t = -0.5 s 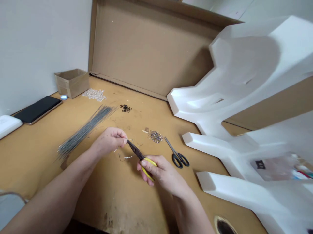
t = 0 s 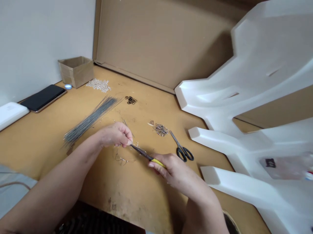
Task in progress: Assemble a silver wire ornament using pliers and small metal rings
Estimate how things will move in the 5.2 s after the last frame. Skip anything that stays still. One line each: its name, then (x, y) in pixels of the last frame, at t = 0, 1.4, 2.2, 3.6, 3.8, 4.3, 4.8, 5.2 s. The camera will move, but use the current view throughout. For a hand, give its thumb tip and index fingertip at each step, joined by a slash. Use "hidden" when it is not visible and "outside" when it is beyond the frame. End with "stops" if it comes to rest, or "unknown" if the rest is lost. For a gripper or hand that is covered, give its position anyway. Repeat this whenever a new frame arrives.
yellow-handled needle-nose pliers: (149, 158) (147, 145) stops
silver wire ornament: (126, 150) (136, 130) (138, 131) (137, 130) (137, 130) (137, 130) (136, 132) (132, 133)
left hand: (129, 143)/(130, 144) (133, 124)/(131, 127) (134, 125)/(132, 129) (133, 125)/(131, 129) (133, 125)/(132, 129) (133, 126)/(132, 129) (132, 127)/(131, 130) (130, 128)/(128, 130)
right hand: (145, 160)/(156, 171) (144, 146)/(147, 161) (141, 146)/(147, 160) (141, 146)/(143, 156) (141, 145)/(146, 158) (146, 146)/(142, 159) (142, 146)/(149, 160) (144, 146)/(146, 148)

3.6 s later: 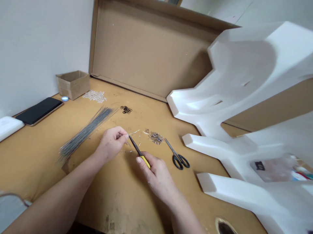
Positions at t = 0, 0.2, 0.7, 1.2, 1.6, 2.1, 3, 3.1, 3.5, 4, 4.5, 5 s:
yellow-handled needle-nose pliers: (140, 155) (140, 154) (141, 155) (141, 155) (141, 154) (142, 157) (139, 155) (139, 155) (138, 157) (140, 156) (140, 158) (144, 164)
silver wire ornament: (132, 140) (132, 140) (132, 140) (131, 142) (128, 143) (127, 140) (131, 140) (131, 141) (132, 143) (133, 143) (130, 147) (126, 154)
left hand: (128, 135)/(127, 139) (128, 135)/(127, 139) (128, 136)/(127, 139) (127, 137)/(126, 140) (125, 138)/(124, 140) (125, 134)/(122, 136) (128, 135)/(125, 137) (128, 136)/(125, 137) (129, 136)/(126, 139) (129, 138)/(126, 140) (128, 140)/(125, 141) (125, 149)/(124, 149)
right hand: (136, 156)/(139, 166) (137, 155)/(142, 169) (141, 156)/(138, 170) (137, 156)/(145, 170) (139, 155)/(142, 158) (138, 158)/(140, 169) (138, 155)/(133, 166) (137, 155)/(132, 166) (139, 156)/(133, 169) (141, 155)/(134, 169) (138, 158)/(137, 172) (140, 165)/(151, 178)

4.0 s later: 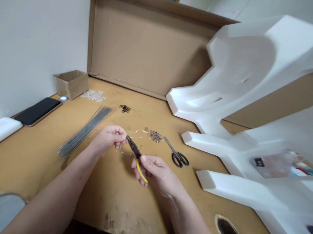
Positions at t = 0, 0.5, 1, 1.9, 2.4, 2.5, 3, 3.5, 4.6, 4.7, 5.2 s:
yellow-handled needle-nose pliers: (138, 155) (139, 157) (143, 162) (137, 154) stops
silver wire ornament: (131, 142) (128, 146) (125, 153) (129, 134) (136, 133) (136, 133) (138, 135) stops
left hand: (127, 137)/(124, 138) (126, 139)/(123, 140) (124, 147)/(122, 147) (126, 133)/(123, 134) (129, 132)/(126, 132) (129, 132)/(127, 133) (131, 133)/(128, 134) stops
right hand: (139, 154)/(133, 167) (136, 156)/(135, 170) (139, 164)/(150, 176) (139, 154)/(132, 168) (143, 150)/(134, 167) (143, 151)/(134, 167) (145, 152)/(136, 168) (144, 151)/(136, 167) (143, 153)/(135, 168) stops

